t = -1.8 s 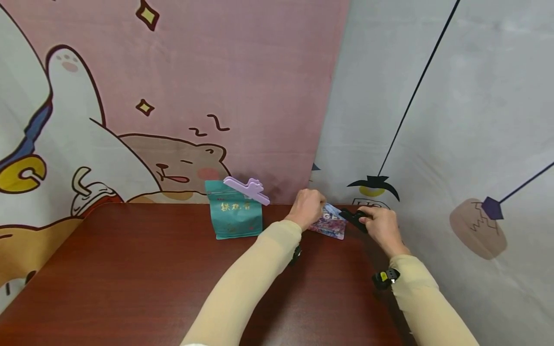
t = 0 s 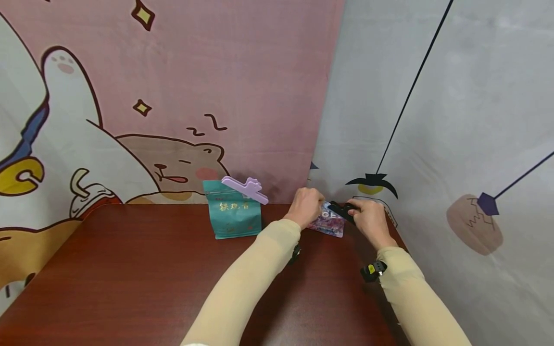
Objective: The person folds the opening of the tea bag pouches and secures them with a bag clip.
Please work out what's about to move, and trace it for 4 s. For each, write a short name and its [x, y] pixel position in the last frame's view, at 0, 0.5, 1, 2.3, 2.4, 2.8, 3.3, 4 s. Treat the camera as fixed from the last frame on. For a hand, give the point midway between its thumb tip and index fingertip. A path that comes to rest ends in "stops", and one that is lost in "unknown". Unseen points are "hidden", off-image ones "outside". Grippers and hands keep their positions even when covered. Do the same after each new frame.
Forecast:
black bag clip: [343, 211] [340, 210] [339, 208] [337, 206] [337, 206] [333, 205] stops
right hand: [358, 206] [355, 205] [355, 205] [353, 202] [352, 201] [349, 200] stops

